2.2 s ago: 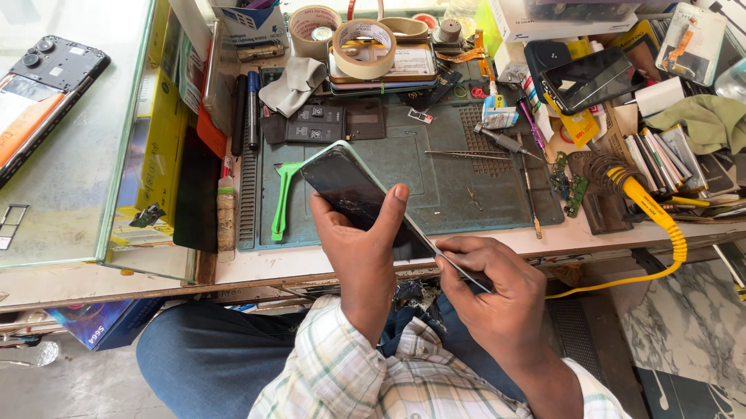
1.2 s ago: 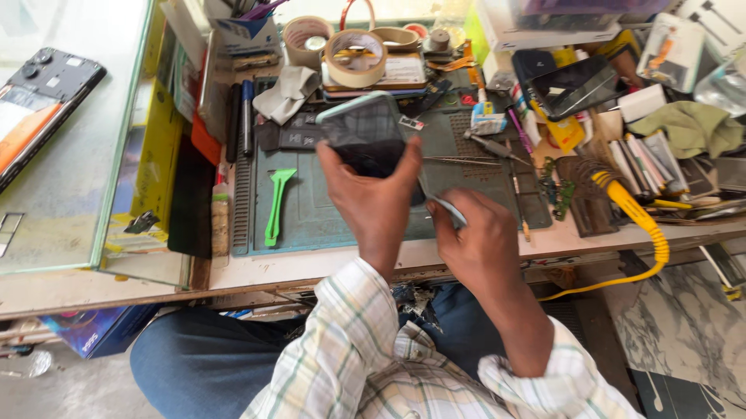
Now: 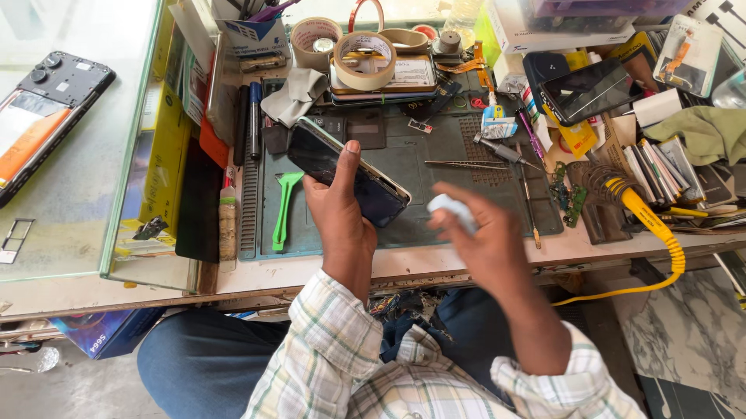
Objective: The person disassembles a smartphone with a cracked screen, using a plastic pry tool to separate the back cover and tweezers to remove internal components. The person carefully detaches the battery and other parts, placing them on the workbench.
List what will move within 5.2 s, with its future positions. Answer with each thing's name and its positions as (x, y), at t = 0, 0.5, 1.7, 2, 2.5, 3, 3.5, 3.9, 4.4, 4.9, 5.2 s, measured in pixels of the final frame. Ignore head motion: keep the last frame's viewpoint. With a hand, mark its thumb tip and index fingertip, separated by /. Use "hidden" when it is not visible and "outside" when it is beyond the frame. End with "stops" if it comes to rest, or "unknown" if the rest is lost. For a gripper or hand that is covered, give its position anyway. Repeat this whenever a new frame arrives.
smartphone body with cracked screen: (347, 172) (369, 186) (369, 198) (356, 203) (333, 212) (349, 201) (408, 214) (370, 188) (332, 178) (340, 184) (330, 181)
mint phone back cover: (361, 163) (381, 178) (389, 185) (392, 182) (400, 185) (466, 171) (483, 166) (469, 171) (467, 172) (459, 177) (445, 184)
flat oval plastic piece, black and pale blue: (452, 212) (491, 197) stops
left hand: (351, 147)/(332, 147) (373, 161)/(358, 161) (344, 171)/(377, 162) (325, 182)/(359, 166) (299, 195)/(324, 160) (378, 191)/(341, 141) (395, 250)/(402, 172) (366, 223)/(365, 143) (350, 186)/(297, 136) (359, 196)/(302, 142) (347, 193)/(294, 148)
right hand: (438, 216)/(438, 192) (445, 216)/(439, 187) (441, 218)/(432, 199) (446, 217)/(436, 200) (460, 212)/(447, 201) (524, 205)/(516, 191) (543, 206)/(534, 190) (529, 207)/(519, 192) (526, 208)/(516, 194) (518, 212)/(509, 197) (506, 214)/(494, 202)

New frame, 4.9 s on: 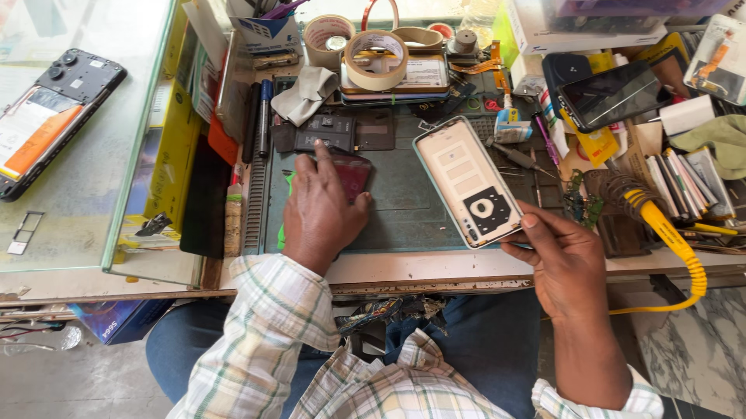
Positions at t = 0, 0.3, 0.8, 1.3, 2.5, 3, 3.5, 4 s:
smartphone body with cracked screen: (344, 186) (334, 183) (334, 187) (316, 208) stops
mint phone back cover: (469, 182) (454, 188) (445, 193) (401, 205) (385, 193) (415, 195) (441, 181) (415, 178)
left hand: (366, 198)/(311, 141) (354, 194)/(303, 147) (357, 202)/(308, 152) (324, 184)/(353, 142) (329, 147)/(371, 109) (396, 167)/(403, 104) (462, 155)/(440, 97) (418, 131)/(396, 102)
right hand: (529, 220)/(520, 204) (516, 222)/(505, 208) (509, 225)/(493, 212) (477, 232)/(456, 220) (429, 217)/(422, 203) (435, 201)/(428, 197) (440, 200)/(428, 198) (427, 208)/(420, 211)

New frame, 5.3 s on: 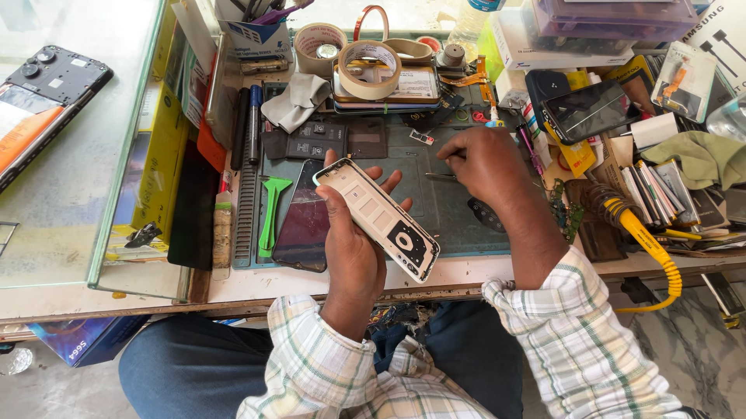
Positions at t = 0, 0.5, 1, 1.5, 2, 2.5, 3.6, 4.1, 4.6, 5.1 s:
mint phone back cover: (378, 220) (382, 230) (397, 290) (396, 238) (400, 232) (400, 231) (402, 233) (402, 234) (401, 236) (387, 239)
metal tweezers: (441, 175) (441, 175) (441, 175) (527, 193) (483, 246) (474, 244) (472, 242) (468, 241) (472, 247) (478, 251)
left hand: (319, 193)/(331, 154) (328, 203)/(339, 164) (340, 245)/(363, 201) (349, 211)/(358, 171) (362, 213)/(351, 174) (365, 209)/(355, 173) (366, 211)/(357, 174) (365, 212)/(360, 173) (364, 213)/(359, 174) (336, 218)/(350, 175)
right hand: (450, 161)/(442, 155) (465, 157)/(436, 128) (484, 181)/(478, 163) (492, 209)/(496, 195) (449, 255)/(455, 246) (444, 252)/(453, 243) (439, 244)/(445, 234) (435, 238)/(442, 230) (436, 245)/(445, 238) (441, 249)/(448, 241)

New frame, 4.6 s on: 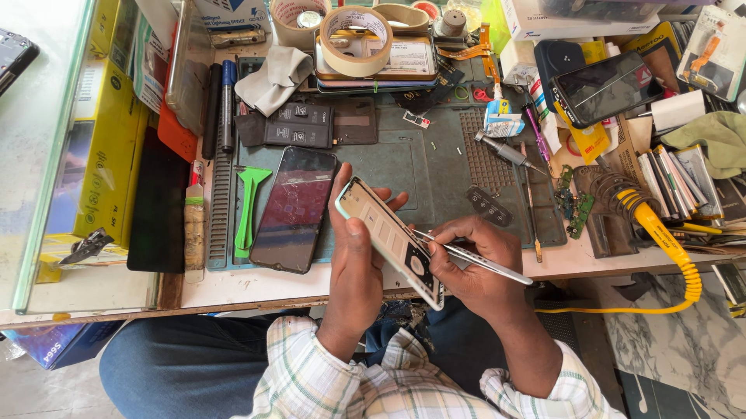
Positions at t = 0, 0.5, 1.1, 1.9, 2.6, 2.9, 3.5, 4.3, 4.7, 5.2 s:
mint phone back cover: (390, 242) (375, 245) (375, 242) (378, 243) (384, 243) (388, 243) (413, 304) (387, 311) (383, 305) (376, 283)
metal tweezers: (472, 256) (478, 262) (473, 251) (474, 258) (480, 253) (483, 255) (483, 204) (465, 203) stops
grey precision screwdriver: (507, 151) (507, 151) (507, 151) (507, 151) (507, 151) (507, 151) (507, 151) hidden hidden (501, 137)
left hand: (347, 219)/(344, 168) (315, 224)/(333, 170) (315, 221)/(332, 167) (321, 222)/(330, 168) (326, 221)/(333, 168) (332, 223)/(337, 169) (331, 259)/(362, 184) (309, 275)/(334, 215) (316, 267)/(339, 215) (309, 253)/(332, 196)
right hand: (431, 247)/(441, 240) (437, 252)/(445, 243) (431, 242)/(439, 236) (431, 247)/(440, 240) (436, 245)/(443, 237) (439, 239)/(449, 231) (451, 213)/(485, 229) (466, 119)/(466, 110) (475, 116)/(475, 105) (497, 152)/(494, 130)

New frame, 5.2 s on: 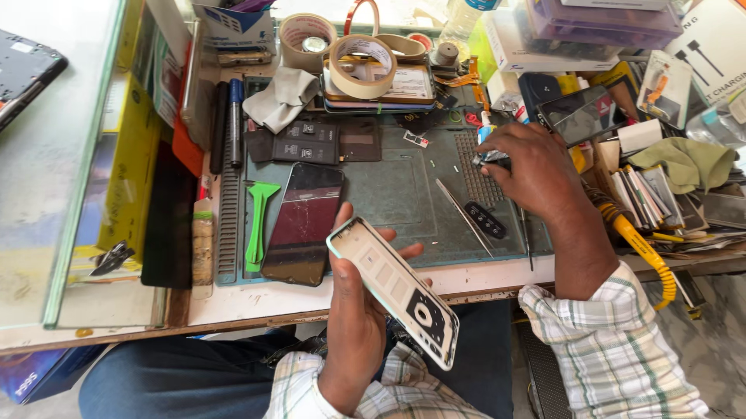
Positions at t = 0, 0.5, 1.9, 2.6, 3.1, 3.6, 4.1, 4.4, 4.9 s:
mint phone back cover: (394, 291) (390, 259) (390, 260) (389, 260) (390, 260) (388, 263) (396, 287) (392, 300) (394, 365)
small thin green pin: hidden hidden hidden hidden hidden hidden (464, 231) (453, 250) hidden
left hand: (334, 262)/(347, 209) (345, 239)/(342, 188) (347, 239)/(344, 186) (347, 240)/(344, 187) (347, 242)/(343, 187) (345, 247)/(339, 190) (345, 271)/(342, 211) (337, 284)/(338, 220) (340, 315)/(387, 275)
right hand: (489, 172)/(486, 151) (493, 166)/(491, 152) (473, 140)/(471, 135) (457, 138)/(459, 135) (435, 141)/(437, 137) (453, 165)/(456, 161) (477, 241)/(471, 245) (471, 260)/(462, 264) (464, 331)/(466, 324)

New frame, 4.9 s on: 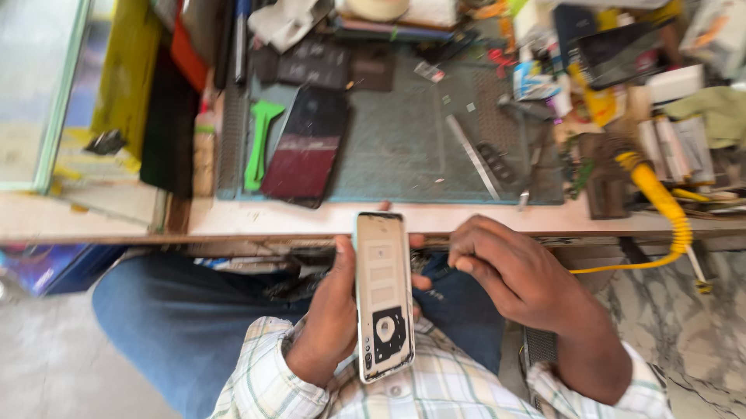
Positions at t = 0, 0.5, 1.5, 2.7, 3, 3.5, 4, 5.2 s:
mint phone back cover: (385, 296) (393, 305) (390, 311) (392, 322) (389, 325) (373, 280) (364, 284) (362, 376)
small thin green pin: hidden hidden hidden (412, 338) (410, 342) (425, 301) (416, 292) (399, 341)
left hand: (334, 241)/(384, 212) (396, 305)/(423, 282) (391, 317)/(416, 293) (377, 335)/(410, 310) (370, 341)/(405, 292) (380, 312)/(340, 243) (372, 296)/(284, 225) (364, 344)/(364, 337)
right hand: (457, 267)/(460, 261) (438, 319)/(430, 308) (429, 327)/(420, 315) (424, 339)/(420, 321) (424, 340)/(420, 322) (429, 303)/(444, 294) (421, 299)/(435, 287) (410, 343)/(414, 332)

